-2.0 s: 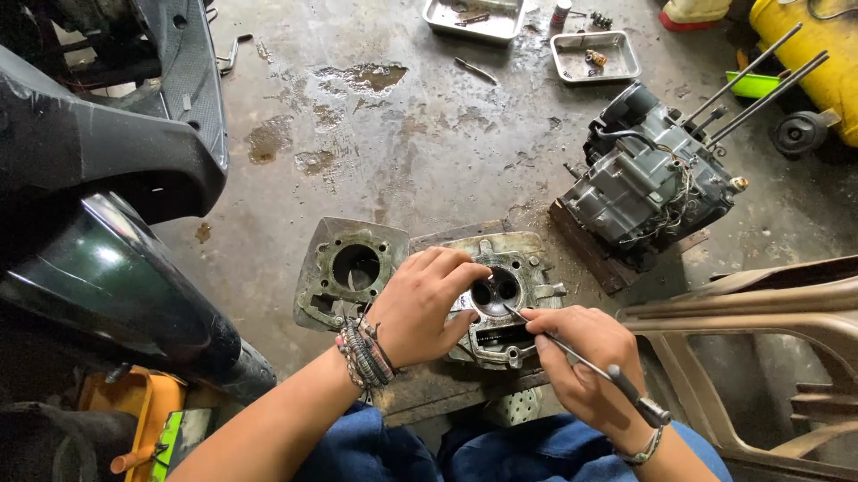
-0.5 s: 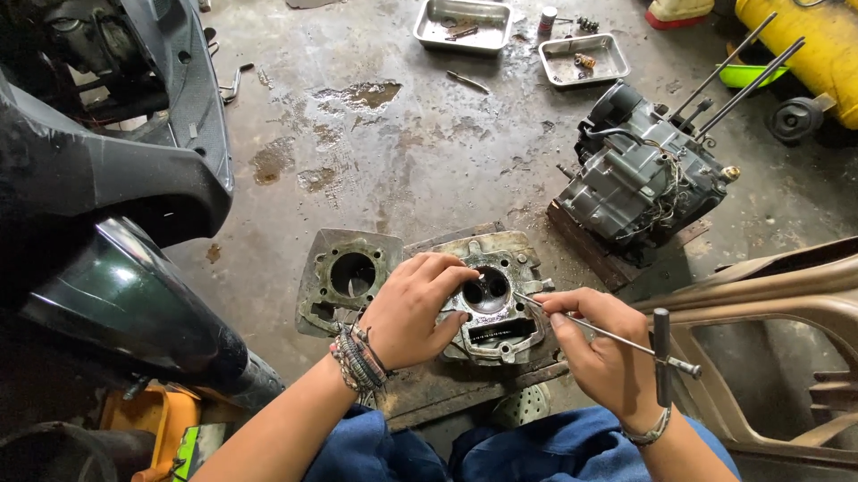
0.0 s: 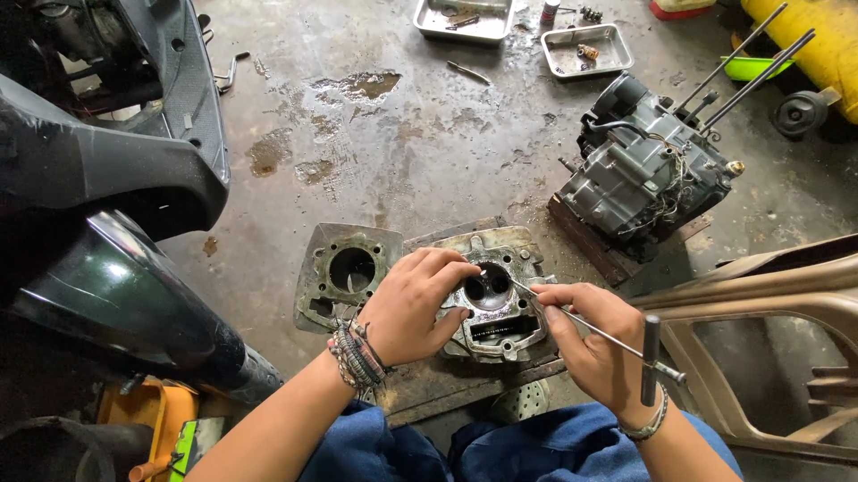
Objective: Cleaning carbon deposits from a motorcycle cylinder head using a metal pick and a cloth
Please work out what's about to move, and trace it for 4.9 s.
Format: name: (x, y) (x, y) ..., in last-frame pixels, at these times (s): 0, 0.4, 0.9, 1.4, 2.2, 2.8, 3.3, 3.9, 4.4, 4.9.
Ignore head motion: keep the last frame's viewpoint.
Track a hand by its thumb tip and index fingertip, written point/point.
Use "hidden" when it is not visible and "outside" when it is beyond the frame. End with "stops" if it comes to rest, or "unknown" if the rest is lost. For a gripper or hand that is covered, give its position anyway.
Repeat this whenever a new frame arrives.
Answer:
T-handle metal pick: (598, 331) (597, 331) (589, 336) (567, 348) (576, 344) (576, 335) (585, 324) (588, 323) (587, 324) (585, 338)
right hand: (553, 315)/(542, 301) (550, 317)/(539, 305) (543, 318)/(535, 307) (530, 321)/(522, 312) (535, 323)/(526, 313) (533, 315)/(527, 309) (541, 312)/(531, 302) (540, 309)/(531, 306) (541, 316)/(527, 308) (539, 330)/(526, 322)

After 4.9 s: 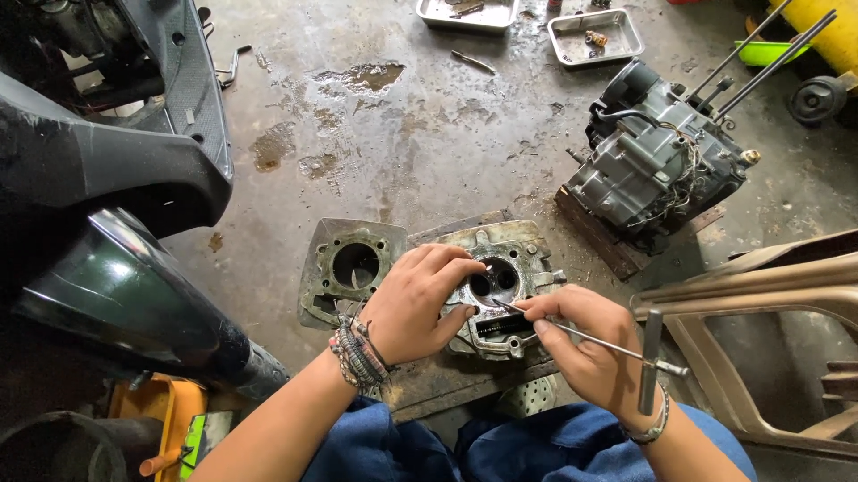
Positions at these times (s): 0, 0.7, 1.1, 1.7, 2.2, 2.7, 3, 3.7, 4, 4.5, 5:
T-handle metal pick: (590, 337) (589, 344) (590, 342) (591, 339) (586, 338) (577, 336) (579, 335) (573, 336) (572, 343) (572, 338) (570, 336)
right hand: (543, 329)/(529, 321) (542, 331)/(529, 325) (543, 327)/(530, 321) (543, 325)/(529, 317) (544, 322)/(530, 314) (532, 304)/(521, 309) (535, 317)/(523, 309) (533, 318)/(523, 309) (532, 324)/(522, 318) (528, 322)/(516, 316) (525, 309)/(519, 313)

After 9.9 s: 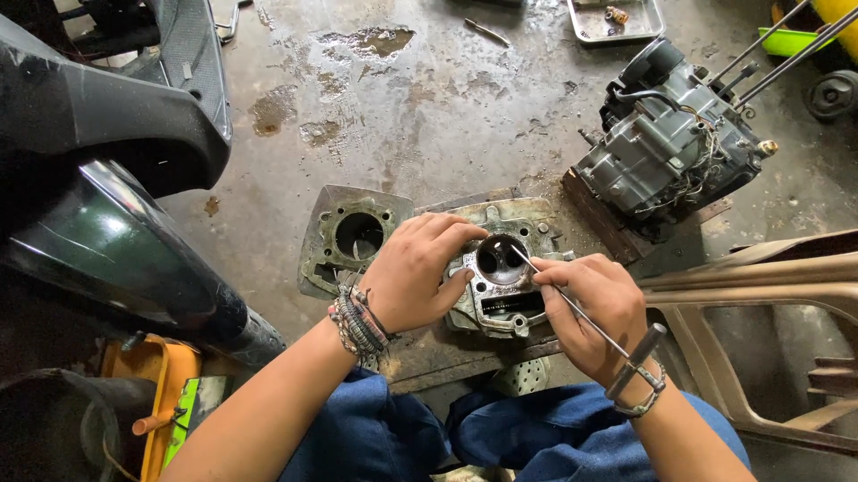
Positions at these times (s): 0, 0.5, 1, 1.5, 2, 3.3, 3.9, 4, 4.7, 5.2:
T-handle metal pick: (586, 317) (611, 322) (627, 329) (635, 331) (658, 303) (652, 315) (703, 298) (787, 300) outside (747, 290)
dirty beige cloth: hidden hidden hidden hidden hidden hidden hidden outside outside (621, 394)
left hand: (467, 272)/(484, 229) (468, 275)/(483, 232) (462, 272)/(480, 234) (465, 271)/(483, 234) (470, 276)/(489, 229) (466, 266)/(484, 227) (483, 274)/(499, 241) (481, 279)/(499, 246) (505, 293)/(521, 264) (590, 402)/(592, 395)
right hand: (544, 278)/(536, 281) (561, 284)/(554, 287) (572, 307)/(560, 301) (581, 307)/(571, 298) (612, 300)/(594, 294) (601, 308)/(587, 303) (660, 269)/(625, 290) (748, 257)/(694, 260) outside (682, 278)/(698, 245)

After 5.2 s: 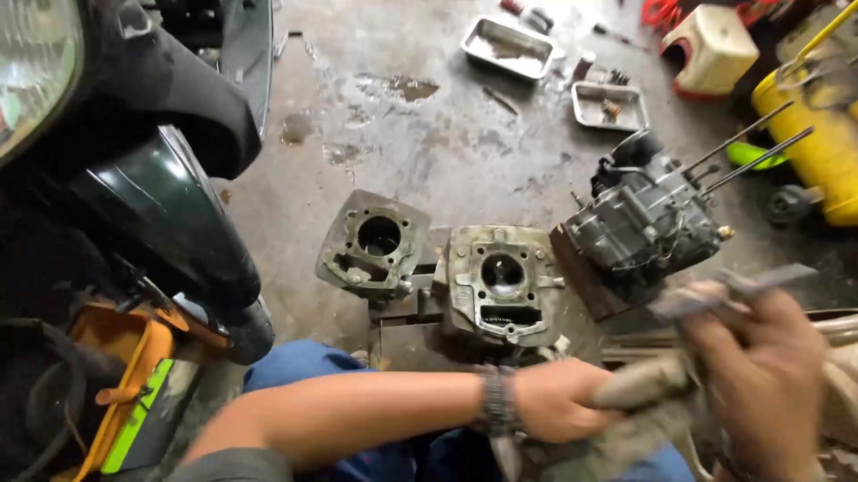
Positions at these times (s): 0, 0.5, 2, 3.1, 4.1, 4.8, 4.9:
T-handle metal pick: (751, 335) (589, 314) (541, 315) (585, 336) (540, 322) (599, 330) (577, 326)
dirty beige cloth: (641, 408) (523, 346) (464, 351) (488, 345) (472, 344) (496, 352) (492, 353)
left hand: (608, 420)/(608, 415) (483, 382)/(478, 366) (439, 345)/(420, 347) (457, 342)/(439, 347) (439, 352)/(427, 347) (460, 371)/(445, 363) (460, 367)/(444, 361)
right hand: (696, 318)/(710, 293) (540, 299)/(546, 299) (493, 312)/(498, 307) (538, 346)/(541, 332) (496, 330)/(500, 322) (553, 341)/(553, 333) (531, 332)/(534, 324)

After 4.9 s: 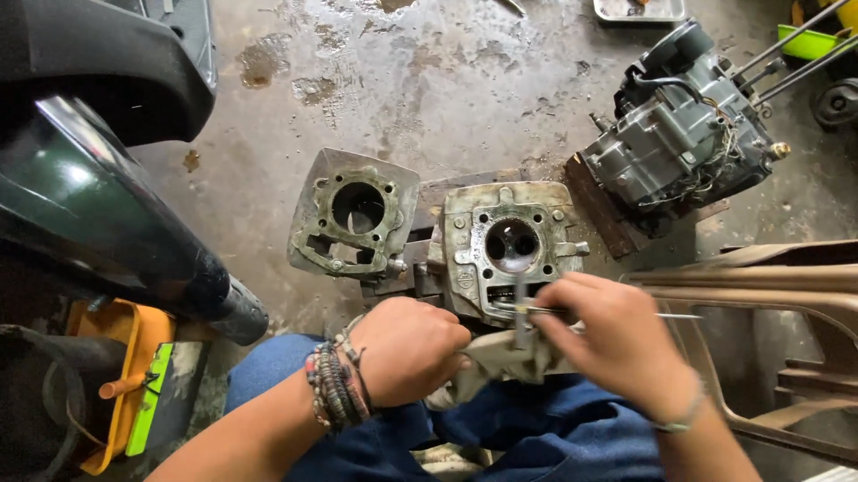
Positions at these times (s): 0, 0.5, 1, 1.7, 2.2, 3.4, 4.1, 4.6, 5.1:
T-handle metal pick: (599, 312) (637, 302) (654, 302) (611, 252) (599, 224) (531, 240) (529, 266) (542, 229) (520, 245)
dirty beige cloth: (496, 361) (518, 352) (541, 343) (511, 340) (520, 326) (497, 346) (489, 348) (489, 340) (483, 350)
left hand: (458, 365)/(438, 357) (470, 359)/(449, 353) (494, 365)/(475, 363) (470, 324)/(456, 316) (471, 326)/(455, 316) (450, 325)/(433, 322) (433, 350)/(419, 339) (429, 344)/(412, 337) (431, 352)/(415, 342)
right hand: (541, 320)/(544, 310) (580, 300)/(584, 295) (595, 302)/(591, 291) (552, 234)/(561, 236) (538, 209)/(550, 206) (477, 240)/(485, 237) (477, 272)/(482, 271) (490, 230)/(496, 221) (470, 239)/(478, 238)

